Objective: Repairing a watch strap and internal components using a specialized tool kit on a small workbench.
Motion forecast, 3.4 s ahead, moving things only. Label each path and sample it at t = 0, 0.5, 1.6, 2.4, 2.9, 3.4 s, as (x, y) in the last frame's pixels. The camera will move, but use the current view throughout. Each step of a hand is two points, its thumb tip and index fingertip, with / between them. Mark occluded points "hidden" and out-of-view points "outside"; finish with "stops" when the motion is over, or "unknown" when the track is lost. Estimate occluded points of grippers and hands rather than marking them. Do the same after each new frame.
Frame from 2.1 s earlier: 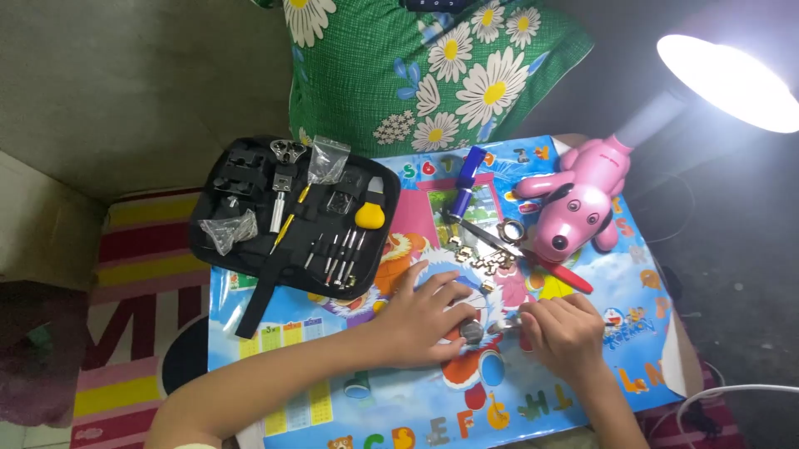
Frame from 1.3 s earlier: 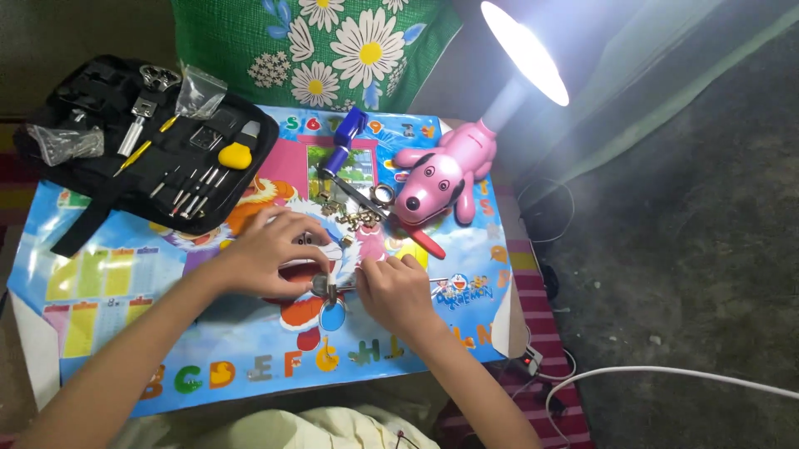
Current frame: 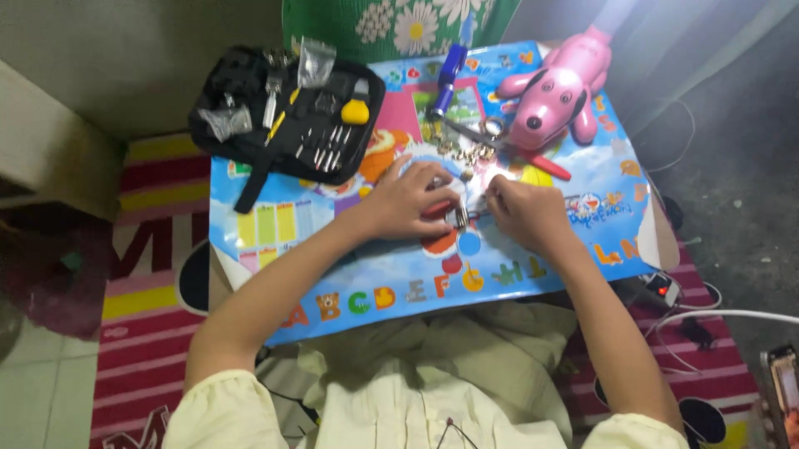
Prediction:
small metal watch hammer: (486, 211) (487, 206) (486, 218) (483, 206) (504, 141) (492, 149)
round silver watch case: (453, 218) (454, 213) (459, 214) (458, 210) (463, 202) (465, 198)
left hand: (454, 231)/(454, 201) (455, 224)/(452, 198) (452, 225)/(453, 203) (452, 225)/(447, 204) (458, 227)/(459, 192) (460, 214)/(455, 197)
right hand: (492, 198)/(497, 194) (494, 197)/(498, 191) (492, 203)/(494, 197) (491, 207)/(476, 197) (518, 155)/(507, 154) (501, 159)/(491, 152)

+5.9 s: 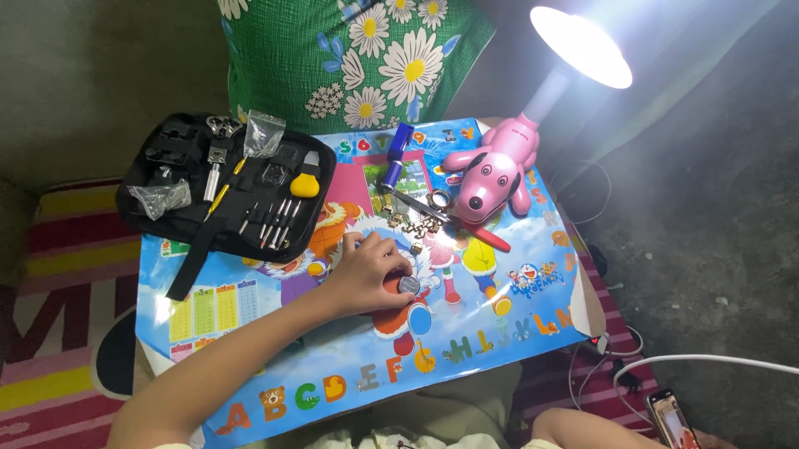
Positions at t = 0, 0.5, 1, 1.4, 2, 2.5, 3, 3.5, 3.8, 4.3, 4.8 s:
small metal watch hammer: hidden hidden hidden (614, 244) (449, 254) (434, 265) (438, 271) stops
round silver watch case: (408, 286) (411, 287) (413, 279) (408, 283) (408, 283) (404, 274) stops
left hand: (412, 297)/(405, 274) (415, 300)/(408, 276) (418, 290)/(412, 265) (315, 195)/(337, 182) (400, 279)/(398, 248) (408, 286)/(399, 263) (407, 280)/(403, 261) stops

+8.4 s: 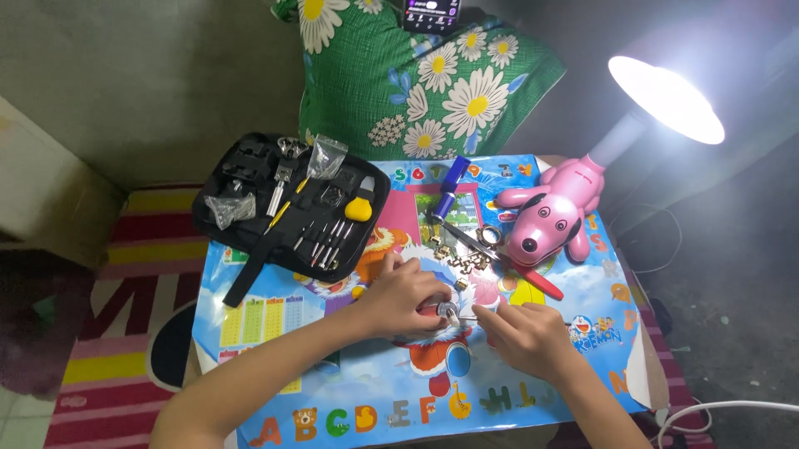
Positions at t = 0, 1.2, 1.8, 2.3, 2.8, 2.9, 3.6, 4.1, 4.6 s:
small metal watch hammer: (479, 319) (475, 316) (499, 297) (507, 287) (493, 307) (490, 309) (484, 311) (485, 308) (470, 140)
right hand: (486, 319)/(478, 314) (486, 316)/(474, 310) (501, 298)/(497, 286) (510, 291)/(516, 294) (495, 309)/(508, 322) (491, 309)/(506, 320) (486, 318)/(496, 318) (488, 313)/(491, 315) (474, 161)/(470, 175)

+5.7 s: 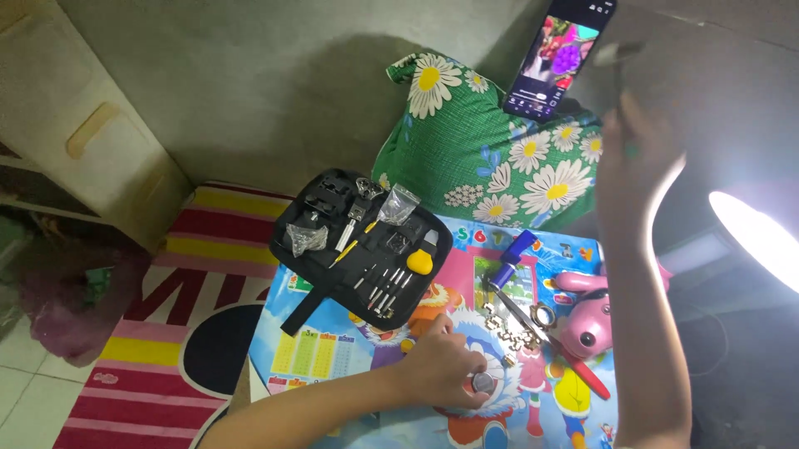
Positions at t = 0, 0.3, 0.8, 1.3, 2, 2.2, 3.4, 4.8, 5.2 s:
small metal watch hammer: (621, 95) (576, 206) (543, 280) (483, 345) (503, 366) (505, 359) (507, 366) (501, 370) (500, 370)
left hand: (491, 393)/(474, 376) (492, 389)/(474, 372) (497, 389)/(473, 371) (492, 388)/(473, 371) (496, 387)/(470, 370) (500, 391)/(467, 375) (487, 384)/(462, 370) (487, 391)/(446, 377) (485, 392)/(443, 370)
right hand: (616, 117)/(626, 94) (579, 220)/(576, 204) (546, 292)/(540, 277) (498, 344)/(479, 338) (520, 365)/(500, 358) (522, 359)/(500, 350) (504, 366)/(514, 370) (498, 373)/(501, 374) (497, 373)/(502, 372)

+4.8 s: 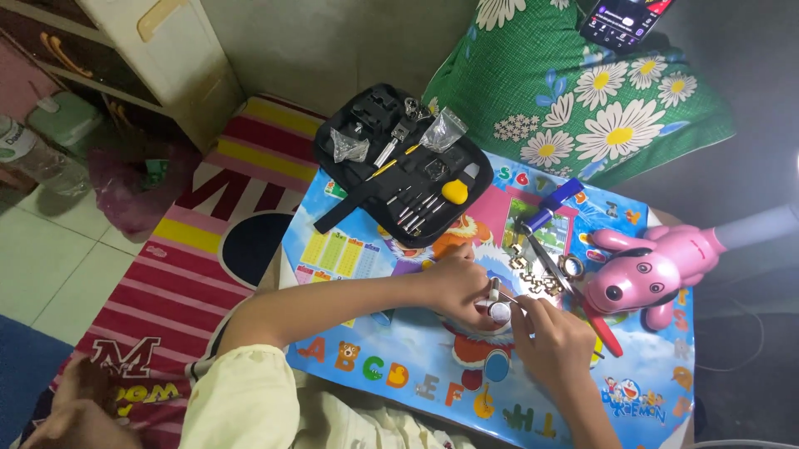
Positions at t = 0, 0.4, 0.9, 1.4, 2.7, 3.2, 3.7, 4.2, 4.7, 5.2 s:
small metal watch hammer: (518, 303) (517, 302) (521, 301) (537, 293) (533, 301) (528, 313) (522, 313) (523, 309) (524, 310) (530, 306)
round silver watch case: (499, 312) (499, 311) (498, 311) (500, 311) (495, 296) stops
left hand: (499, 319)/(461, 301) (497, 322)/(459, 296) (499, 325)/(461, 299) (503, 327)/(490, 296) (495, 309)/(496, 284) stops
right hand: (514, 304)/(517, 307) (513, 304)/(518, 305) (521, 298)/(520, 299) (554, 294)/(538, 291) (541, 306)/(534, 297) (535, 323)/(529, 314) (529, 320)/(521, 313) (530, 319)/(524, 312) (530, 314)/(522, 310) (538, 308)/(531, 302)

